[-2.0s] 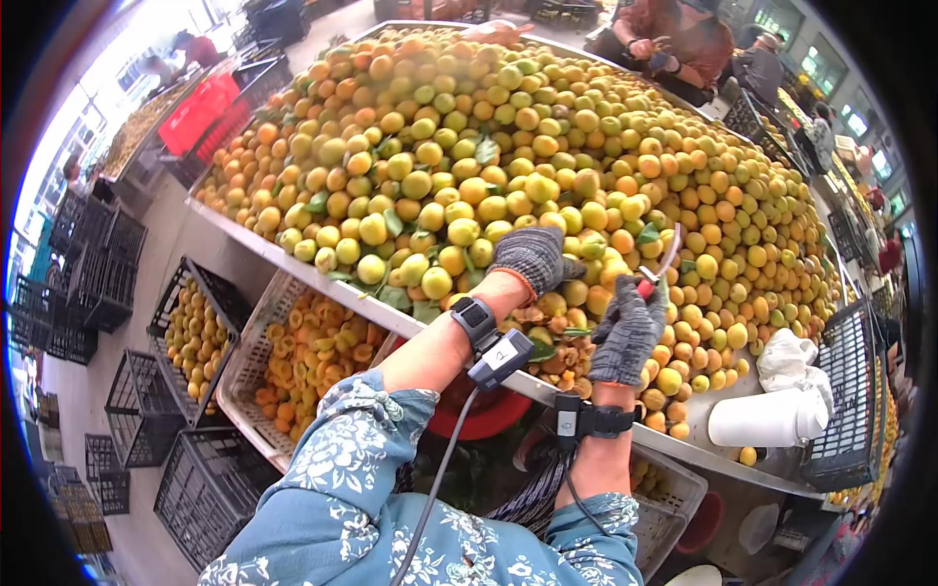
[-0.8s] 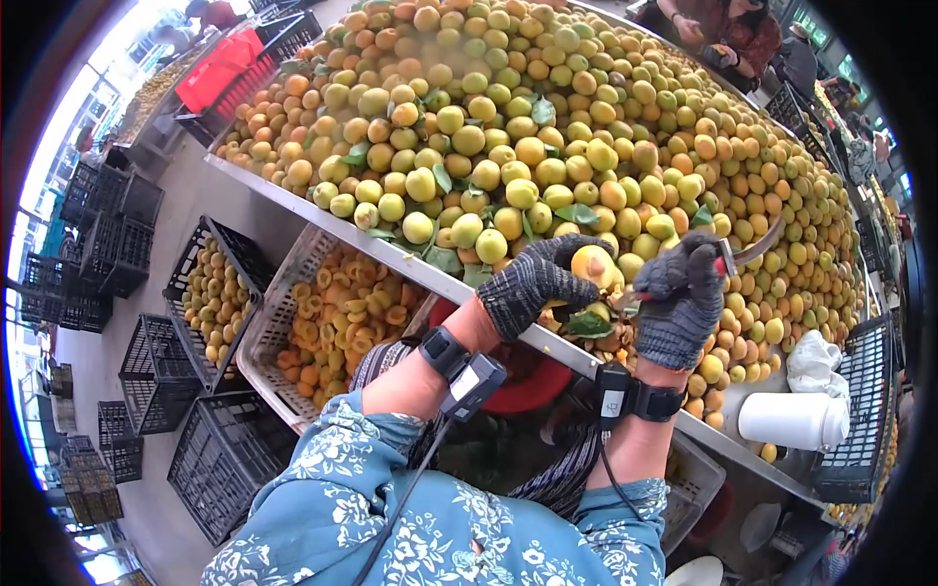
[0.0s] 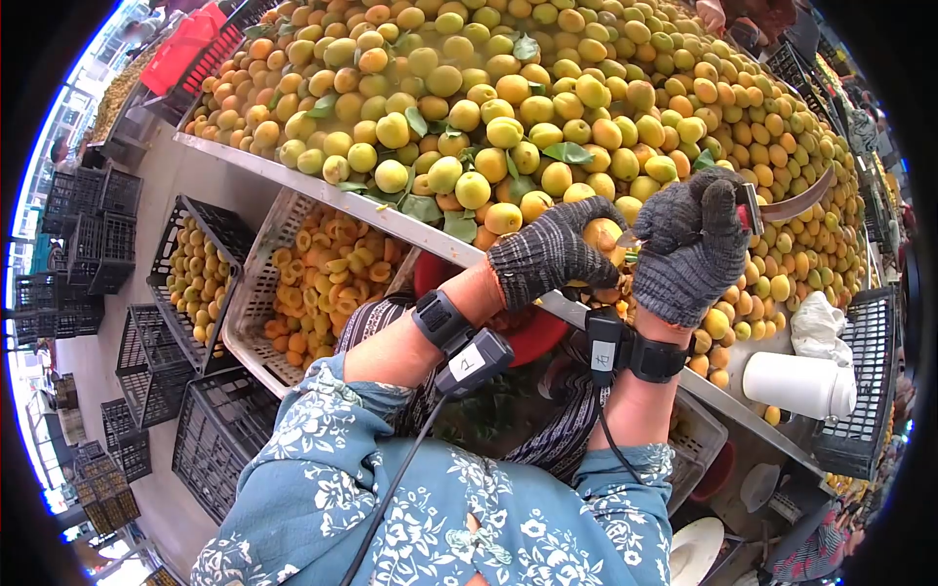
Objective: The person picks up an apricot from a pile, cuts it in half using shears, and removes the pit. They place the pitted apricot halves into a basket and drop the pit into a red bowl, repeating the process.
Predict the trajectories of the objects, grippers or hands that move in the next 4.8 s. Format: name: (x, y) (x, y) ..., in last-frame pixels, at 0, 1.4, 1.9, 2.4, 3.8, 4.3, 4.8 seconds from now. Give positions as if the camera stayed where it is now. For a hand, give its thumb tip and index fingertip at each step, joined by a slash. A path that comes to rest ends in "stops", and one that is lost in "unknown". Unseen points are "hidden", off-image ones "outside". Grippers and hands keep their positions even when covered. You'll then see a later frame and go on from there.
curved knife with red handle: (753, 211) (715, 209) (724, 210) (715, 213) (734, 209) (724, 217) (645, 209)
yellow apricot: (602, 234) (604, 251) (596, 260) (587, 260) (595, 265) (605, 256) (594, 227)
left hand: (622, 288)/(621, 231) (618, 301)/(637, 245) (624, 281)/(639, 223) (617, 264)/(636, 241) (624, 293)/(649, 247) (639, 267)/(656, 224) (592, 214)/(606, 184)
right hand: (718, 183)/(707, 183) (699, 187)/(682, 209) (683, 180)/(678, 184) (680, 188)/(669, 195) (715, 192)/(693, 207) (717, 194)/(698, 216) (602, 216)/(610, 188)

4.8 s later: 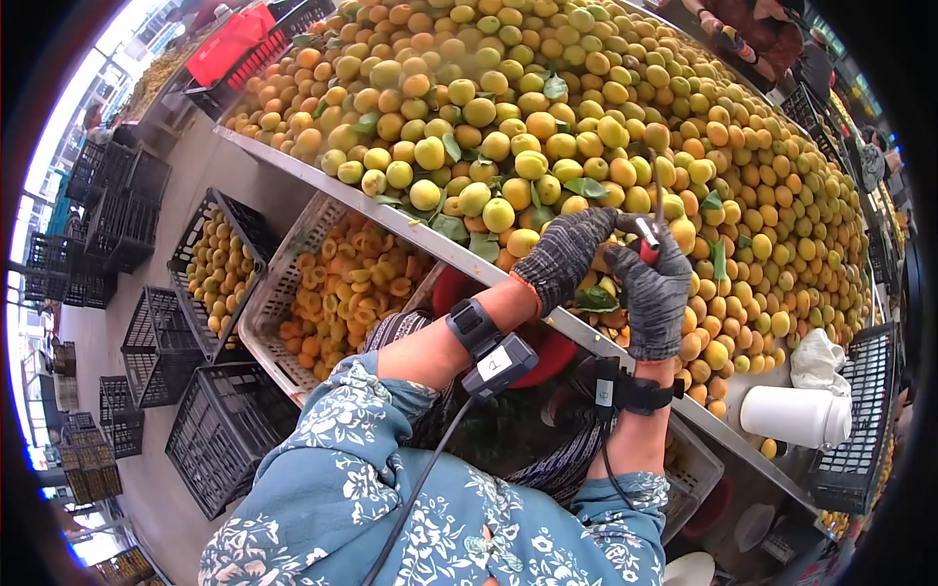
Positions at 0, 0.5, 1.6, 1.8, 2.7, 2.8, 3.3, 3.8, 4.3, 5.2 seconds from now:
curved knife with red handle: (651, 239) (614, 246) (632, 286) (644, 289) (639, 284) (604, 279) (621, 273) (676, 256) (681, 245) (703, 256)
left hand: (605, 243)/(619, 217) (593, 259)/(594, 225) (359, 277)/(352, 260) (394, 288)/(393, 269) (307, 331)/(298, 312) (312, 301)/(302, 291) (354, 126)/(339, 104) (381, 69)/(350, 52) (374, 52)/(351, 46) outside
right hand: (613, 243)/(622, 219) (603, 238)/(617, 227) (593, 291)/(602, 271) (611, 291)/(616, 273) (603, 285)/(616, 267) (570, 284)/(585, 265) (579, 264)/(590, 253) (636, 247)/(648, 239) (660, 242)/(658, 247) (664, 254)/(676, 249)

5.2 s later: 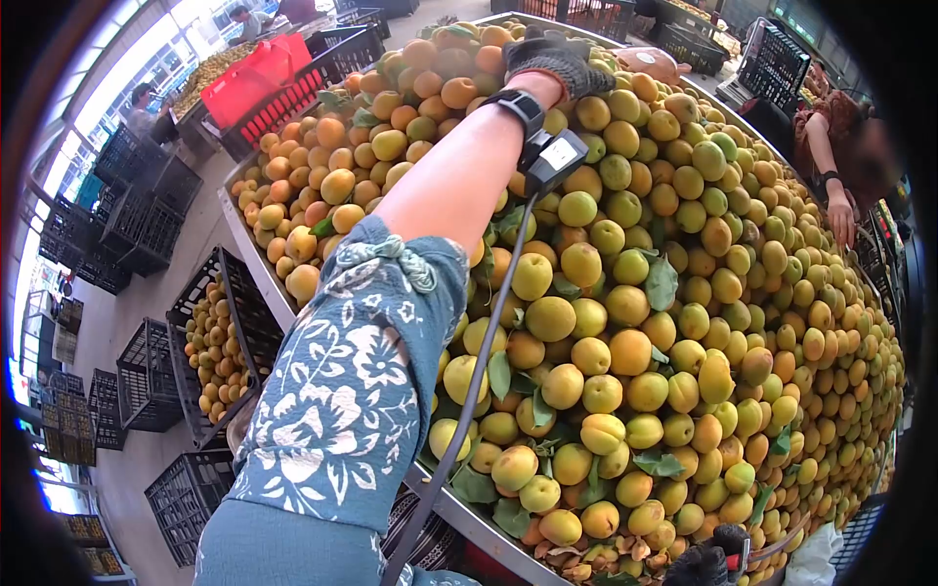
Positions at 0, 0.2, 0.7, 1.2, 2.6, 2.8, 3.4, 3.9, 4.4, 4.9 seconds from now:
curved knife with red handle: (742, 558) (742, 555) (735, 546) (732, 545) hidden hidden (736, 551) (741, 549) (781, 528) (762, 547)
damaged orange apricot: hidden hidden (575, 177) (575, 177) (575, 177) (575, 177) (575, 177) (810, 255) outside outside
yellow-green apricot: hidden hidden hidden hidden hidden hidden hidden (768, 272) outside outside
left hand: (615, 83)/(586, 49) (620, 112)/(596, 84) (552, 86)/(528, 62) (570, 105)/(530, 58) (578, 81)/(558, 51) (581, 80)/(571, 51) (602, 84)/(602, 67) (803, 230)/(807, 219) unknown

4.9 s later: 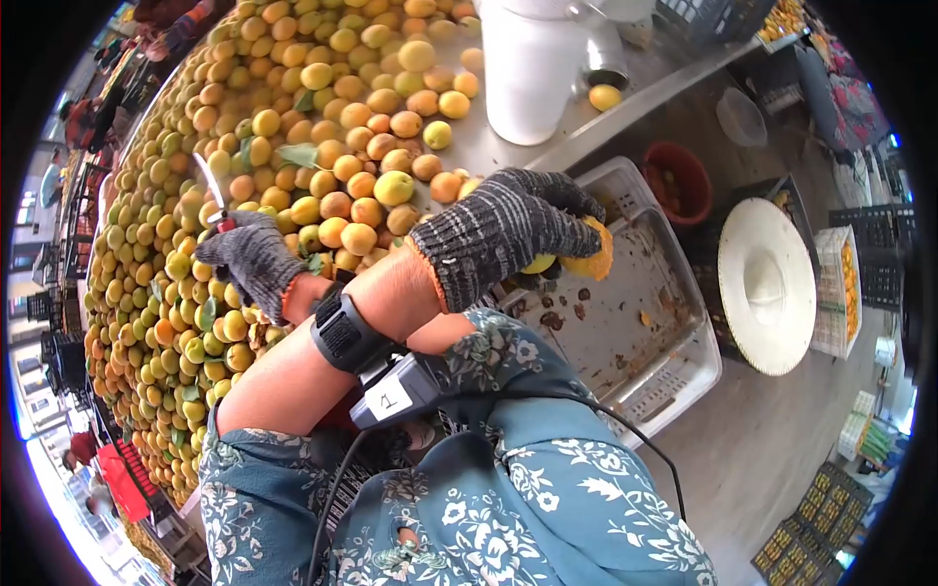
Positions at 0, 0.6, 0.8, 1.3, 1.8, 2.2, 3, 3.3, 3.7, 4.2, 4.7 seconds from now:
curved knife with red handle: (221, 218) (239, 202) (233, 205) (239, 206) (212, 229) (191, 257) (185, 279) (191, 274) (195, 274) (195, 278) (201, 273)
damaged orange apricot: (589, 249) (683, 410) (671, 343) (689, 329) stops
yellow-green apricot: (538, 261) (623, 333) (644, 353) (685, 348) stops
bright orange apricot: (157, 334) (157, 334) (157, 334) (157, 334) (157, 334) (157, 334) (135, 364) (192, 388) stops
left hand: (599, 238)/(595, 229) (688, 412)/(692, 382) (682, 350)/(679, 326) (489, 339)/(531, 312) (73, 378)/(73, 352) (112, 381)/(114, 373) (122, 381)/(119, 359) (119, 348)/(106, 351) (120, 337)/(111, 336) (111, 344)/(106, 340) (103, 315)/(96, 324)
right hand: (198, 250)/(210, 248) (217, 234)/(229, 239) (211, 241)/(225, 244) (257, 253)/(258, 254) (196, 249)/(204, 249) (185, 272)/(192, 273) (179, 293)/(189, 291) (187, 289)/(196, 287) (192, 288)/(200, 287) (192, 293)/(199, 291) (201, 285)/(205, 286)

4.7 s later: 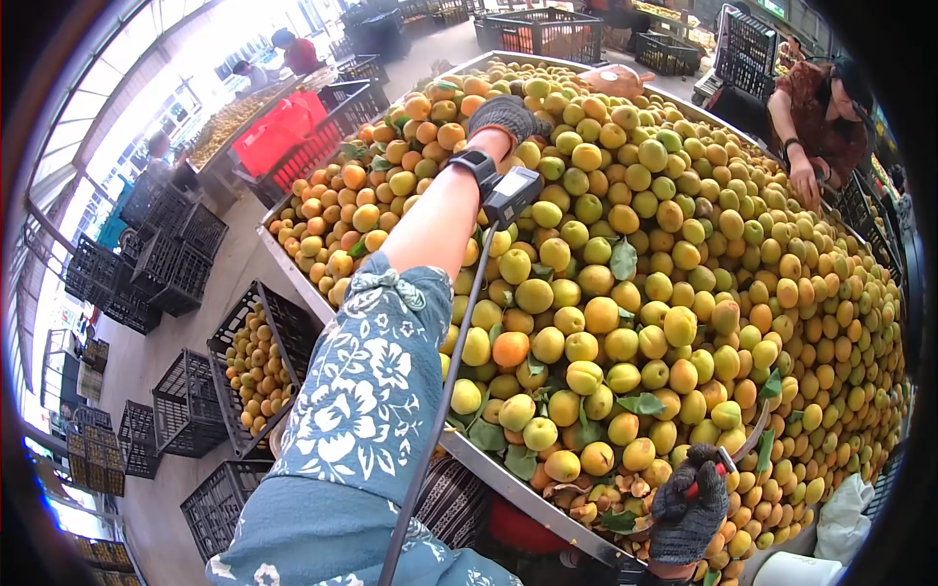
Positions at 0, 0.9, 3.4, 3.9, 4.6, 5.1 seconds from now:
curved knife with red handle: (724, 463) (729, 465) (748, 399) (754, 469) (740, 463) (741, 464)
left hand: (543, 134)/(519, 115) (536, 144)/(528, 126) (638, 552)/(639, 552) (661, 374)/(671, 363) (514, 157)/(498, 139) (553, 201)/(536, 165)
right hand: (713, 465)/(700, 449) (719, 467)/(704, 457) (681, 431)/(680, 425) (714, 487)/(710, 473) (732, 460)/(719, 446) (731, 463)/(720, 446)

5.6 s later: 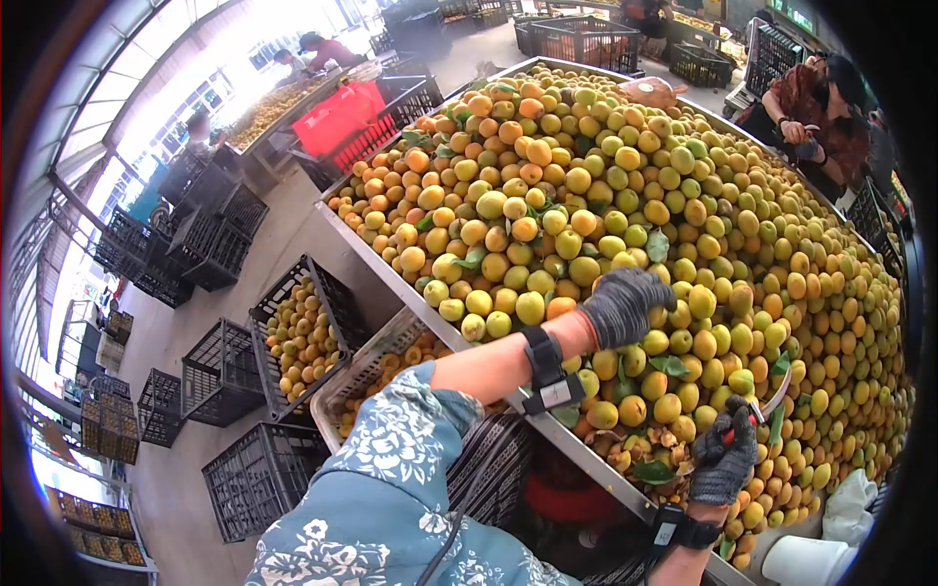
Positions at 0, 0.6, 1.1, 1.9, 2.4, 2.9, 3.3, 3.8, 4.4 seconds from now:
curved knife with red handle: (755, 415) (752, 422) (752, 412) (750, 411) (747, 409) (745, 426) (740, 437) (701, 458) outside
large blemished yellow-orange apricot: (578, 285) (578, 285) (578, 285) (578, 285) (586, 274) (581, 290) (586, 281) (662, 421) (678, 578)
left hand: (650, 314)/(669, 300) (553, 198)/(546, 191) (555, 194)/(540, 181) (568, 190)/(558, 170) (587, 293)/(603, 250) (575, 296)/(575, 261) (587, 312)/(579, 272) (643, 460)/(684, 402) (619, 544)/(644, 514)
right hand: (745, 410)/(734, 402) (742, 415)/(732, 406) (744, 408)/(732, 400) (739, 406)/(730, 398) (735, 405)/(726, 396) (731, 423)/(723, 414) (726, 434)/(718, 424) (679, 464)/(685, 439) outside

